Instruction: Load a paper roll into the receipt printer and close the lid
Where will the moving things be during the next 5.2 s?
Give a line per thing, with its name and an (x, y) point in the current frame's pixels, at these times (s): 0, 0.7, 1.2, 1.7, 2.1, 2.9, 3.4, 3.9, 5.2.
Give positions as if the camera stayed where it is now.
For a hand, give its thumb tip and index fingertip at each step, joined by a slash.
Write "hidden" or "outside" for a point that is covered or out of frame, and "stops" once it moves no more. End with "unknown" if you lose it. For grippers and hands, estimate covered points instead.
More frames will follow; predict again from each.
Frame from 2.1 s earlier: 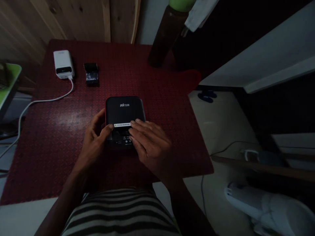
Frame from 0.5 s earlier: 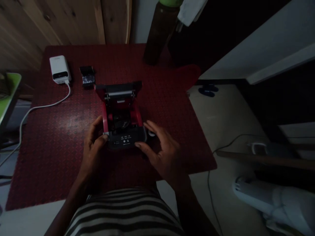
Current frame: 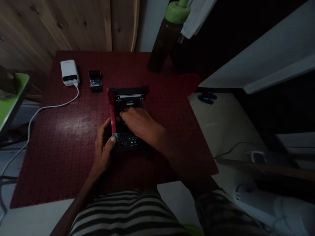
black paper roll with white core: (142, 115) (161, 101) (154, 108) stops
black paper roll with white core: (156, 137) (156, 137) (156, 137) (155, 137) (154, 122) (125, 120) (126, 121) (127, 123) hidden
left hand: (114, 135)/(113, 118) (114, 134)/(112, 118) (114, 133)/(112, 119) (113, 134)/(112, 118) (114, 135)/(113, 118) (113, 136)/(111, 119) (112, 135)/(111, 119) (101, 93)/(106, 86) unknown
right hand: (127, 119)/(120, 121) (157, 103)/(159, 98) (154, 117)/(155, 105) (154, 139)/(153, 131) (154, 127)/(149, 118) (128, 119)/(122, 119) (130, 127)/(127, 135) (137, 129)/(129, 131) (147, 139)/(149, 124)

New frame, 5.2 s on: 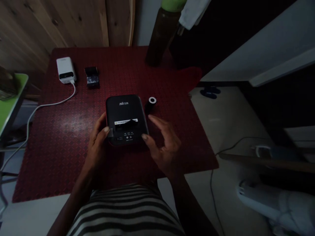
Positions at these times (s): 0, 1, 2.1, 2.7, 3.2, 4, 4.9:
black paper roll with white core: (151, 104) (151, 104) (151, 104) (151, 104) (151, 104) (152, 106) (124, 115)
black paper roll with white core: hidden (125, 119) (122, 115) (157, 133) (155, 132) stops
right hand: (143, 134)/(144, 118) (135, 142)/(138, 125) (127, 117)/(121, 116) (156, 135)/(153, 126) (168, 130)/(165, 118) (150, 114)/(143, 103) (126, 109)/(121, 115)

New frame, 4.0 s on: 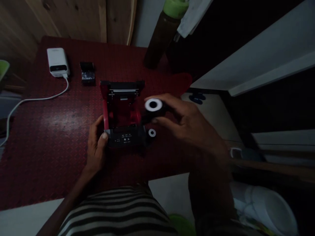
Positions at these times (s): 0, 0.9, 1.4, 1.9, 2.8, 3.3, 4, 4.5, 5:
black paper roll with white core: (152, 109) (120, 116) (120, 117) (121, 120) hidden hidden (123, 119) (120, 120) (118, 114)
right hand: (150, 117)/(143, 105) (123, 110)/(117, 115) (123, 123)/(118, 129) (131, 125)/(123, 127) (129, 134)/(122, 130) (157, 136)/(151, 131) (150, 132)/(143, 127) (123, 114)/(116, 118) (120, 113)/(113, 111)

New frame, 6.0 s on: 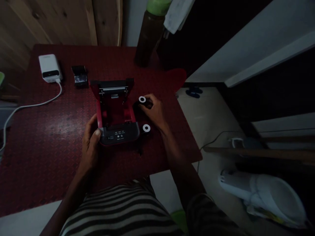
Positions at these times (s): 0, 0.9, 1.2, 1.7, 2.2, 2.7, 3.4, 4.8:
black paper roll with white core: (145, 130) (155, 127) (138, 117) (110, 114) (110, 115) (112, 116) (111, 116) hidden
right hand: (138, 105)/(140, 100) (150, 131)/(147, 123) (140, 122)/(132, 113) (119, 114)/(114, 115) (118, 118)/(109, 124) (117, 121)/(112, 130) (121, 125)/(114, 126) (139, 136)/(139, 125)

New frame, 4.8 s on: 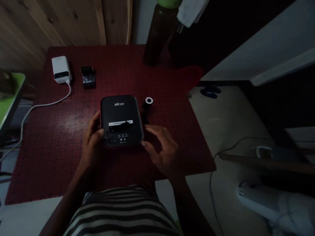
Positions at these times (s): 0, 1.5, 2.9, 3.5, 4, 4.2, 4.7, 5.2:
black paper roll with white core: (148, 104) (148, 104) (148, 104) (148, 104) (155, 100) (158, 100) (121, 115) (120, 116)
black paper roll with white core: hidden (118, 119) (148, 131) stops
left hand: (104, 127)/(104, 111) (105, 131)/(103, 113) (107, 130)/(104, 111) stops
right hand: (142, 140)/(142, 129) (129, 114)/(121, 118) (148, 134)/(145, 127) (162, 114)/(159, 108) (149, 104)/(154, 98) (149, 107)/(152, 98) (124, 117)/(118, 120) (123, 116)/(113, 118)

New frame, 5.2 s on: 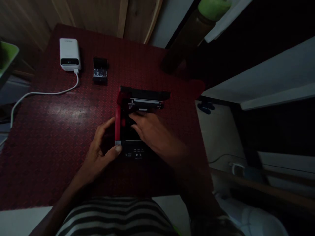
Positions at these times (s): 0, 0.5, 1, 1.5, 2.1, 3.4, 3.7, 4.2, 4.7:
black and red receipt printer with hinged lid: (138, 125) (138, 126) (139, 126) (140, 130) (138, 132) (135, 131) (134, 131) (134, 125) (135, 123)
black paper roll with white core: (131, 123) (132, 125) (133, 124) (137, 129) hidden hidden (133, 131) (131, 126) (128, 120)
left hand: (123, 143)/(117, 118) (122, 143)/(117, 119) (121, 144)/(117, 119) (121, 90)/(126, 87) (123, 133)/(116, 111) (117, 138)/(114, 115) (118, 137)/(115, 115) (117, 138)/(114, 117) (116, 139)/(112, 117)
right hand: (136, 124)/(125, 124) (140, 131)/(124, 136) (139, 131)/(133, 138) (148, 141)/(139, 140) (146, 147)/(135, 146) (136, 156)/(168, 129) (134, 155)/(165, 130) (142, 127)/(130, 126) (132, 121)/(122, 116)

